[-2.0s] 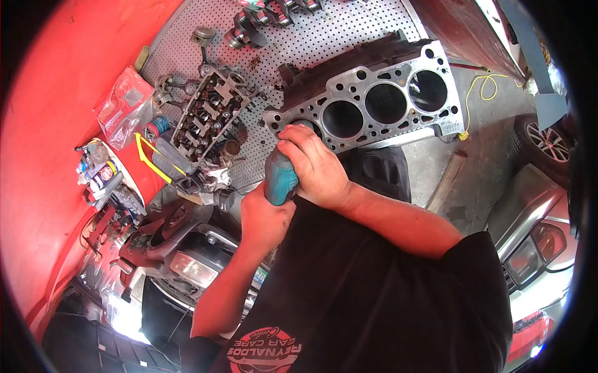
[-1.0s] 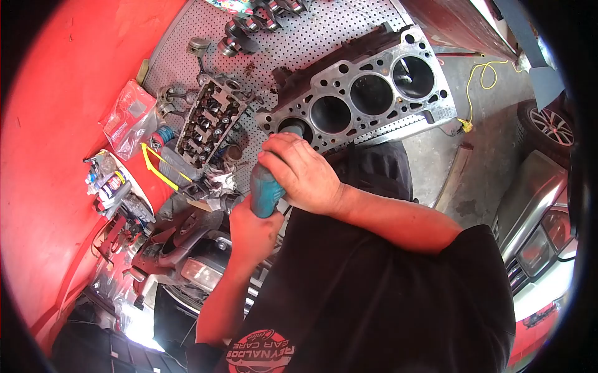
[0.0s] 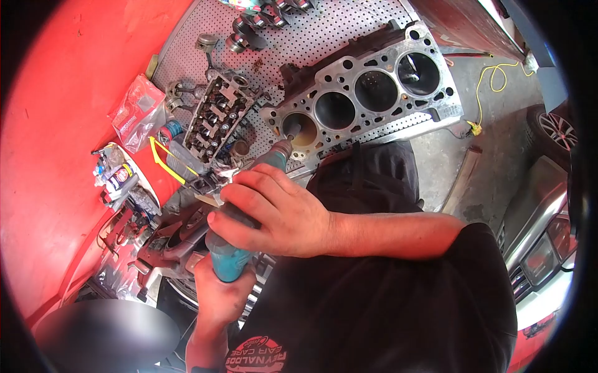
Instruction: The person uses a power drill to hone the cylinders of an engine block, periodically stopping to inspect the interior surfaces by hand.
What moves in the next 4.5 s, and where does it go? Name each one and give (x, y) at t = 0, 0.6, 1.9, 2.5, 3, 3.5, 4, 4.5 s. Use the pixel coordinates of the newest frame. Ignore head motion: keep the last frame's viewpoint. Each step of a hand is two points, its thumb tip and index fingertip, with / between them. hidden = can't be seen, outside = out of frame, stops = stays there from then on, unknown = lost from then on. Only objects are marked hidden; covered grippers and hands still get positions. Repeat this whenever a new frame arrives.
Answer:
teal corded power drill with honing attachment: (237, 224) (251, 201) (236, 218) (246, 203) (262, 186) (272, 173) (278, 161) (264, 184)
left hand: (249, 264)/(247, 253) (263, 236)/(259, 231) (246, 259)/(245, 248) (257, 238)/(254, 233) (272, 220)/(267, 215) (281, 202)/(277, 199) (286, 191)/(282, 185) (274, 216)/(272, 211)
right hand: (245, 224)/(214, 218) (261, 200)/(236, 182) (243, 219)/(213, 205) (254, 202)/(230, 183) (273, 184)/(255, 160) (282, 169)/(266, 140) (289, 161)/(276, 129) (275, 182)/(256, 156)

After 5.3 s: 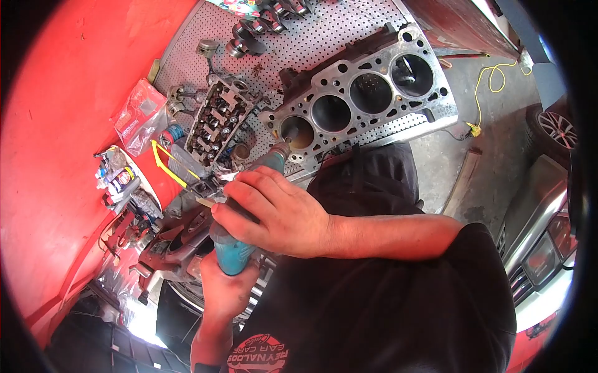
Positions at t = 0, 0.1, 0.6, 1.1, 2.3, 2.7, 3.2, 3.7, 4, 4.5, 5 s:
teal corded power drill with honing attachment: (239, 224) (241, 218) (260, 195) (270, 177) (249, 208) (241, 224) (251, 210) (258, 200) (262, 197) (271, 184) (275, 177)
left hand: (253, 257)/(250, 249) (254, 253)/(251, 247) (271, 230)/(266, 224) (280, 205)/(276, 201) (263, 243)/(259, 236) (255, 260)/(253, 253) (266, 245)/(262, 239) (272, 234)/(267, 228) (276, 230)/(271, 224) (285, 214)/(280, 211) (287, 202)/(282, 200)
right hand: (247, 223)/(218, 209) (249, 218)/(223, 201) (267, 195)/(247, 172) (282, 171)/(265, 146) (257, 206)/(232, 186) (249, 223)/(221, 209) (261, 207)/(236, 190) (266, 200)/(244, 179) (271, 194)/(252, 173) (282, 180)/(266, 158) (283, 170)/(269, 146)

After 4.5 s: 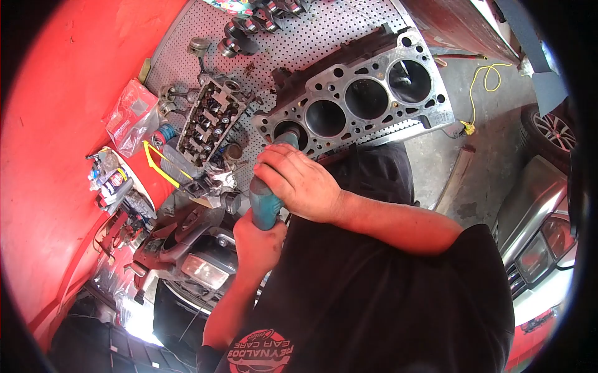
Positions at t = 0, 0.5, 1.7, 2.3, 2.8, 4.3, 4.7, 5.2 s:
teal corded power drill with honing attachment: (265, 192) (269, 184) (252, 210) (241, 260) (222, 267) (425, 282) (421, 265) (425, 265)
left hand: (279, 221)/(274, 217) (282, 208)/(276, 206) (266, 240)/(262, 234) (263, 286)/(260, 274) (261, 285)/(222, 272) (297, 178)/(297, 152) (258, 158)/(284, 136) (312, 177)/(323, 144)
right hand: (276, 187)/(260, 167) (277, 177)/(263, 154) (262, 208)/(239, 187) (249, 265)/(217, 269) (234, 293)/(215, 308) (428, 305)/(437, 256) (424, 288)/(430, 239) (427, 288)/(434, 239)

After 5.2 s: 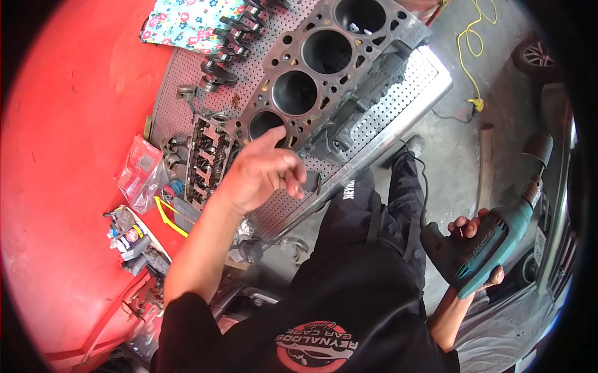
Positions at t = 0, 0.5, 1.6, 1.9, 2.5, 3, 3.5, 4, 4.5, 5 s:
teal corded power drill with honing attachment: (486, 244) (490, 270) (493, 327) (516, 342) (554, 273) (541, 274) (565, 208) (557, 191) (551, 204) (551, 203)
left hand: (288, 158)/(299, 126) (341, 130)/(314, 119) (378, 258)/(381, 257) (381, 267)/(377, 267) (369, 214)/(347, 199) (281, 102)/(245, 68) (270, 150)/(284, 116) (262, 155)/(287, 114) (242, 128)/(276, 99) (319, 132)/(307, 105)
right hand: (499, 275)/(484, 205) (505, 293)/(488, 221) (508, 345)/(499, 340) unknown

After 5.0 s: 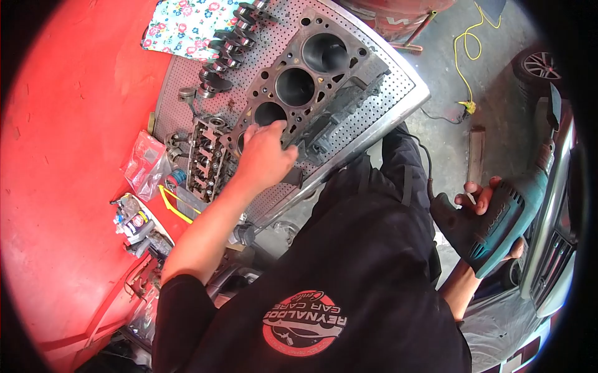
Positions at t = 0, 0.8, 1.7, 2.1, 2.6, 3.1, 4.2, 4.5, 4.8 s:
teal corded power drill with honing attachment: (498, 224) (477, 254) (433, 298) (437, 322) (407, 328) (382, 336) (385, 330) (413, 324) (461, 301)
left hand: (290, 147)/(282, 124) (299, 132)/(302, 127) (221, 91)/(200, 67) (256, 82)/(266, 83) (212, 100)/(251, 87) (285, 124)/(299, 103) (280, 115)/(285, 103) (251, 135)/(265, 122) (242, 149)/(262, 128)
right hand: (520, 254)/(493, 174) (498, 286)/(473, 199) (449, 322)/(436, 259) (444, 338)/(441, 293) (413, 347)/(416, 299) (384, 356)/(396, 309) (388, 351)/(400, 302) (417, 344)/(424, 293) (469, 319)/(466, 263)

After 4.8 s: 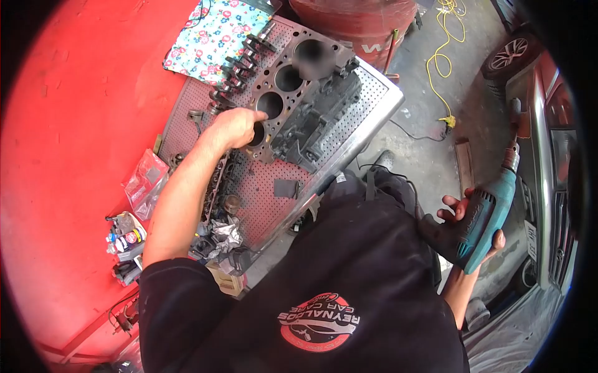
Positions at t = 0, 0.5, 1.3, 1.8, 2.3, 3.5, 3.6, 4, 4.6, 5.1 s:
teal corded power drill with honing attachment: (481, 224) (463, 209) (447, 165) (451, 159) (454, 162) (420, 207) (423, 211) (446, 224) (441, 209) (428, 188)
left hand: (245, 129)/(262, 115) (243, 134)/(264, 115) (254, 142)/(274, 117) (234, 116)/(262, 103) (281, 99)/(286, 101) (266, 95)/(256, 63) (262, 97)/(254, 66) (264, 96)/(262, 64) (276, 97)/(297, 58) (274, 131)/(275, 117)
right hand: (500, 235)/(468, 186) (486, 218)/(452, 177) (467, 168)/(429, 146) (473, 162)/(435, 141) (477, 163)/(436, 140) (440, 212)/(406, 181) (445, 215)/(412, 185) (463, 231)/(435, 199) (460, 214)/(429, 184) (450, 189)/(412, 160)

